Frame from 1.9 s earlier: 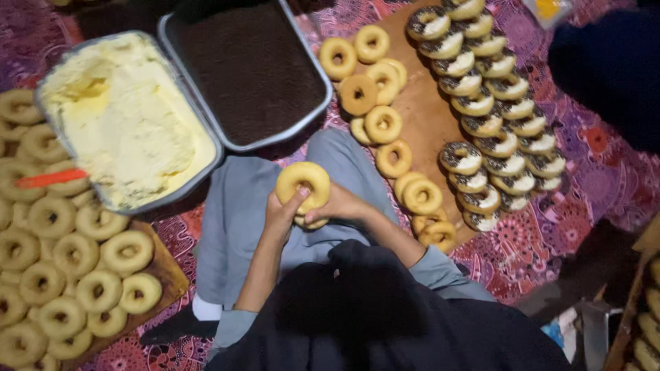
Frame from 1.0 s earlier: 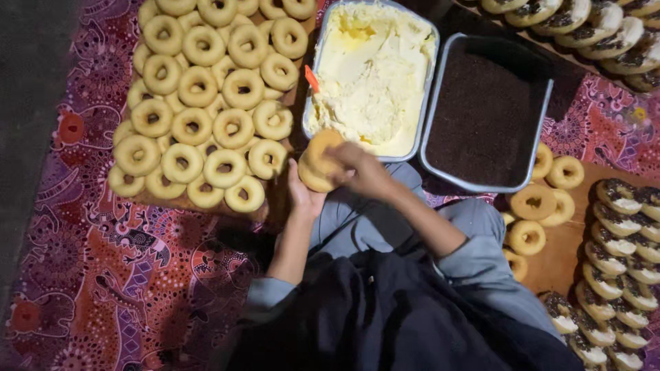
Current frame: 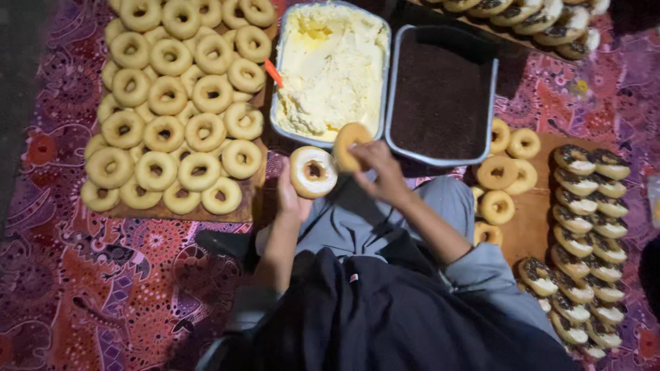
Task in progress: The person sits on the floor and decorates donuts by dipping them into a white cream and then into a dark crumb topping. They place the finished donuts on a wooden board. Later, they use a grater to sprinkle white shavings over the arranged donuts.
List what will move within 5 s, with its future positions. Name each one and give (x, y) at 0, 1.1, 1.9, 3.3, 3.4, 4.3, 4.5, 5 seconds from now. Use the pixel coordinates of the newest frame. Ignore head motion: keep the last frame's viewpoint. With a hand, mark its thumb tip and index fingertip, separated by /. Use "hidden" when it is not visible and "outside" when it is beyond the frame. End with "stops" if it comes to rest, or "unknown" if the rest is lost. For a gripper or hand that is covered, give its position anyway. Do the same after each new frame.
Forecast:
ring donut: (352, 146) (371, 169) (476, 207) (548, 296) stops
ring donut: (312, 171) (342, 168) (376, 213) (437, 149) (439, 152) (551, 279) stops
left hand: (282, 159)/(308, 151) (319, 156)/(343, 146) (356, 193)/(378, 196) (370, 191)/(385, 193) (368, 191)/(384, 193) (378, 189)/(394, 192) (380, 190)/(396, 194) (384, 189)/(399, 193)
right hand: (351, 175)/(346, 150) (381, 195)/(372, 163) (500, 217)/(492, 204) (431, 155)/(431, 145) (435, 164)/(433, 155) (568, 299)/(568, 301) (558, 315)/(575, 318) (528, 306)/(581, 304)

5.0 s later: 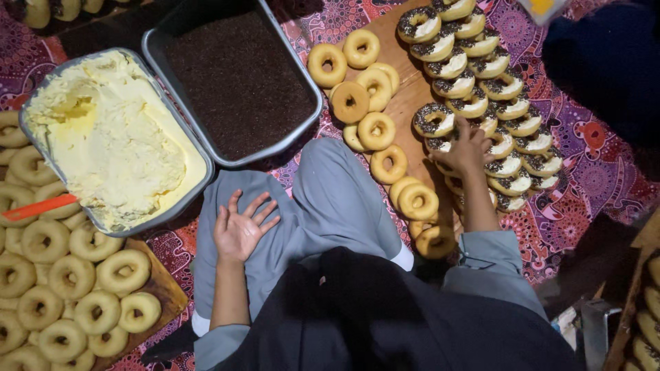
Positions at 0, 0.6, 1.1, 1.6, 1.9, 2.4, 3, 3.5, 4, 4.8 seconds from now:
ring donut: (433, 121) (432, 123) (409, 116) stops
ring donut: (373, 89) (373, 89) (373, 89) (369, 94) (369, 84) (325, 116) (146, 243) (114, 280) (113, 246) (148, 257)
ring donut: (375, 131) (375, 131) (380, 120) (371, 82) (375, 70) (336, 103) (170, 255) (158, 274) (155, 266) (155, 225)
left hand: (220, 205)/(240, 190) (222, 204)/(242, 190) (221, 204)/(241, 189) (223, 204)/(244, 191) (224, 205)/(244, 191) (224, 206)/(242, 190) (144, 267)/(151, 237) (131, 295)/(135, 265) (131, 287)/(137, 259) (127, 244)/(143, 220)
right hand: (431, 157)/(463, 115) (424, 143)/(454, 104) (382, 115)/(395, 104) (370, 82)/(387, 82) (375, 68)/(393, 66) (336, 106)/(353, 94) (173, 250)/(145, 244) (141, 284)/(124, 286) (140, 262)/(114, 253) (190, 262)/(161, 260)

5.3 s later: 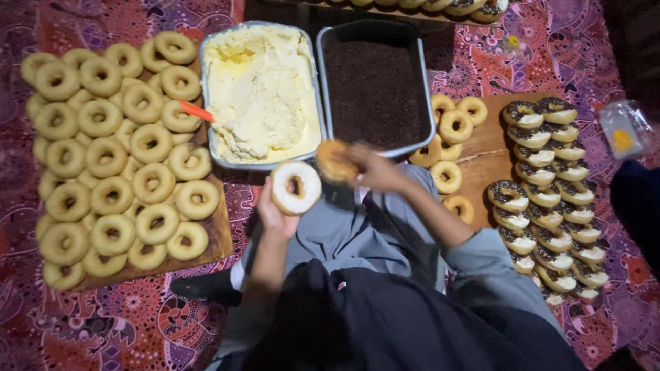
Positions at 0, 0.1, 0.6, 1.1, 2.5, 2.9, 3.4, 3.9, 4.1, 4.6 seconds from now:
ring donut: (336, 162) (367, 121) (399, 149) (519, 198) stops
ring donut: (295, 188) (298, 193) (331, 214) (333, 209) (426, 158) (523, 187) (521, 188) (525, 184) (527, 181) (481, 151)
ring donut: (471, 111) (471, 111) (471, 111) (471, 111) (471, 111) (471, 111) (471, 111) (471, 111) (471, 111) (550, 125)
ring donut: (455, 126) (455, 126) (455, 126) (455, 126) (455, 126) (455, 126) (455, 126) (455, 126) (455, 126) (536, 129)
left hand: (266, 177)/(285, 164) (270, 186)/(289, 175) (307, 201)/(325, 198) (311, 201)/(332, 197) (331, 196)/(345, 191) (336, 192)/(351, 188) (336, 186)/(354, 184) stops
right hand: (349, 185)/(335, 153) (373, 124)/(371, 108) (415, 145)/(405, 137) (528, 209)/(537, 205) (449, 160)/(438, 148) (537, 198)/(542, 193) (510, 222)/(553, 206) (502, 207)/(550, 184) (502, 193)/(549, 171) (493, 148)/(500, 157)

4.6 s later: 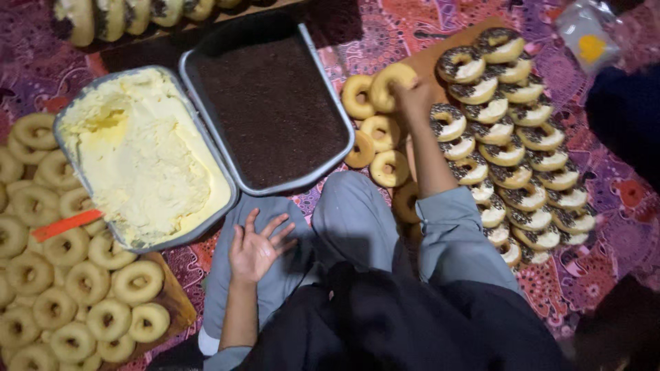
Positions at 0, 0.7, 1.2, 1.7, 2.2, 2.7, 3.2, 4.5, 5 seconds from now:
ring donut: (399, 79) (273, 212) (132, 204) (117, 211) (133, 270) (146, 228) (169, 216) (396, 106) (389, 107)
ring donut: (388, 90) (253, 229) (162, 284) (149, 283) (149, 270) (152, 260) (173, 251) (227, 253) (248, 247)
left hand: (235, 225)/(258, 209) (242, 225)/(235, 215) (131, 305)/(146, 278) (121, 306)/(125, 281) (120, 286)/(139, 256) (119, 277)/(134, 246) (142, 261)/(163, 232) (200, 259)/(222, 239) (242, 240)/(256, 223)
right hand: (393, 85)/(408, 89) (261, 197)/(256, 200) (134, 234)/(116, 224) (111, 244)/(85, 241) (147, 302)/(122, 290) (147, 277)/(119, 264) (161, 255)/(146, 230) (412, 109)/(417, 96) (279, 200)/(268, 207)

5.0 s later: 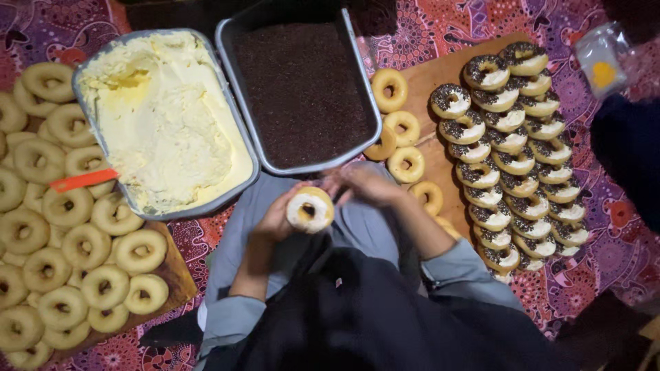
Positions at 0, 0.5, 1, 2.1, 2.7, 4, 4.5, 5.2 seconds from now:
ring donut: (309, 209) (324, 121) (422, 129) (447, 103) (439, 53) stops
ring donut: hidden hidden hidden hidden (437, 232) (459, 234) (455, 226) (211, 183)
ring donut: (451, 251) (451, 251) (451, 251) (451, 251) (451, 251) (454, 252) (459, 252) (199, 226)
left hand: (301, 202)/(313, 190) (276, 173)/(302, 177) (278, 171)/(306, 177) (279, 169)/(313, 176) (284, 166)/(315, 172) (292, 185)/(308, 180) (300, 195)/(313, 189) (182, 227)/(195, 212)
right hand: (346, 171)/(329, 176) (298, 132)/(301, 121) (441, 122)/(430, 117) (445, 129)/(484, 92) (496, 277)/(504, 280) (452, 247)/(463, 239) (459, 247)/(476, 247) (206, 214)/(203, 192)

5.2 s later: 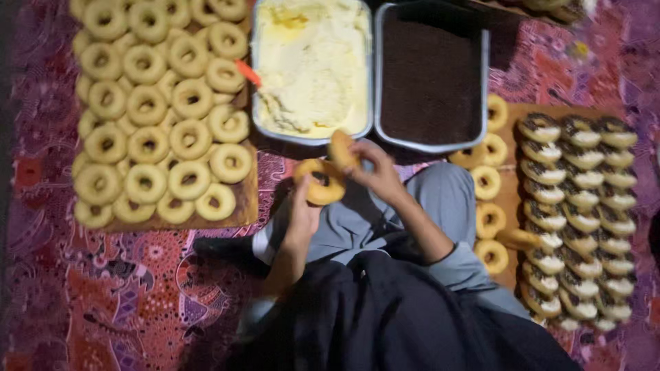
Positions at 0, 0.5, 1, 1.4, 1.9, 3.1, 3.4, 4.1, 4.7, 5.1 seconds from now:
ring donut: (343, 151) (267, 127) (254, 143) (283, 125) (349, 154) (427, 104) (421, 124) (497, 341) (504, 367) (507, 344)
ring donut: (319, 181) (257, 170) (257, 170) (277, 159) (338, 148) (354, 182) (359, 187) (377, 191) (382, 205) (393, 205)
left hand: (303, 177)/(313, 171) (223, 171)/(248, 154) (233, 166)/(252, 151) (246, 159)/(268, 143) (330, 151)/(336, 141) (328, 171)/(350, 169) (336, 174)/(360, 177) (357, 173)/(378, 174) (362, 189)/(381, 195) (353, 191)/(366, 196)
right hand: (347, 169)/(352, 151) (273, 142)/(266, 125) (269, 163)/(259, 142) (293, 147)/(287, 127) (357, 154)/(359, 142) (420, 110)/(423, 97) (415, 137)/(417, 130) (502, 359)/(507, 345) outside (415, 194)/(405, 190)

